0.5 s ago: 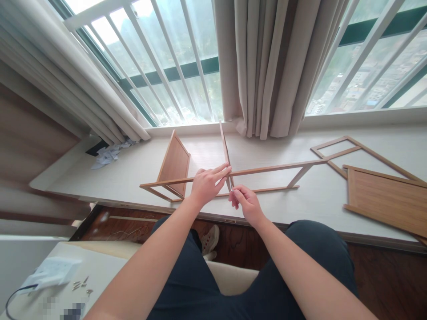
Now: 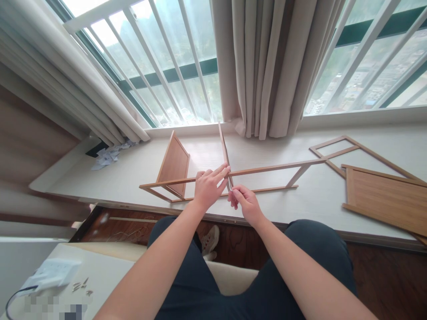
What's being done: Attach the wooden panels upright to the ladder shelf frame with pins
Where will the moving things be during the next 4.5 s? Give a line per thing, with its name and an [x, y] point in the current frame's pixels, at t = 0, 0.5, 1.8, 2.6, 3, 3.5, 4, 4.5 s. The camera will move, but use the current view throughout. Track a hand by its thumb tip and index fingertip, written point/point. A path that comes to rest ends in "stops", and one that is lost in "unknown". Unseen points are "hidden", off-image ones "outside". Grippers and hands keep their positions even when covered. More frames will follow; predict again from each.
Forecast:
right hand: [233, 190]/[231, 195] [232, 190]/[230, 197] [231, 191]/[231, 195] [230, 194]/[225, 183] [230, 194]/[226, 187] [229, 194]/[227, 188] stops

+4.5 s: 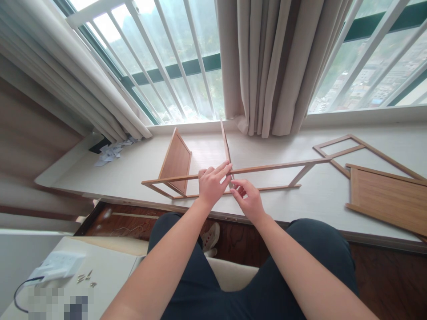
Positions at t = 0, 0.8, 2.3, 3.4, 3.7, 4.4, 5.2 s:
right hand: [232, 189]/[231, 184] [234, 188]/[232, 184] [237, 186]/[236, 189] [240, 185]/[236, 189] [240, 185]/[235, 189] [237, 186]/[233, 191] [236, 186]/[233, 192]

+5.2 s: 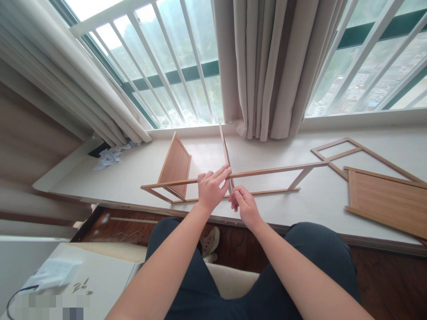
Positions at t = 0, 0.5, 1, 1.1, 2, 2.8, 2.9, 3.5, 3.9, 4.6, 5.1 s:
right hand: [235, 190]/[232, 196] [234, 190]/[231, 196] [234, 190]/[232, 195] [234, 190]/[233, 194] [232, 191]/[233, 196] [231, 192]/[230, 196] [231, 193]/[230, 196] [227, 198]/[228, 197] [228, 197]/[227, 196] stops

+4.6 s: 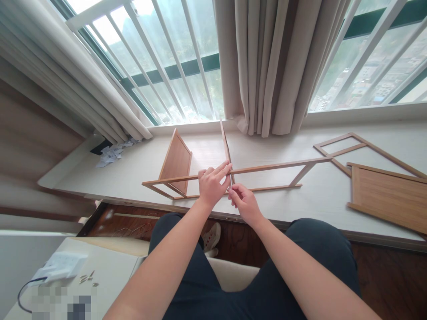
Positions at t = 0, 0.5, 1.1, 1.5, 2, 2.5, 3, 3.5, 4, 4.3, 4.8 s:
right hand: [229, 190]/[228, 193] [229, 190]/[228, 193] [230, 191]/[232, 184] stops

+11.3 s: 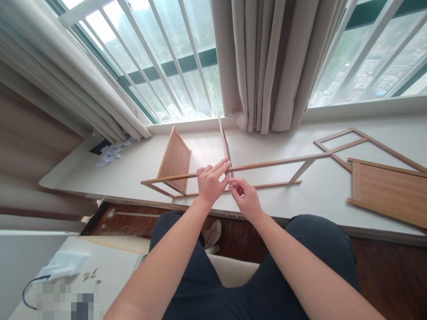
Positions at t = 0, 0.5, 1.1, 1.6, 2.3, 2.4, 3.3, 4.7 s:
right hand: [231, 187]/[228, 183] [230, 187]/[229, 182] [230, 186]/[230, 183] [233, 185]/[232, 184] [236, 184]/[232, 184] [236, 184]/[232, 184] [232, 185]/[230, 186] [231, 186]/[236, 189]

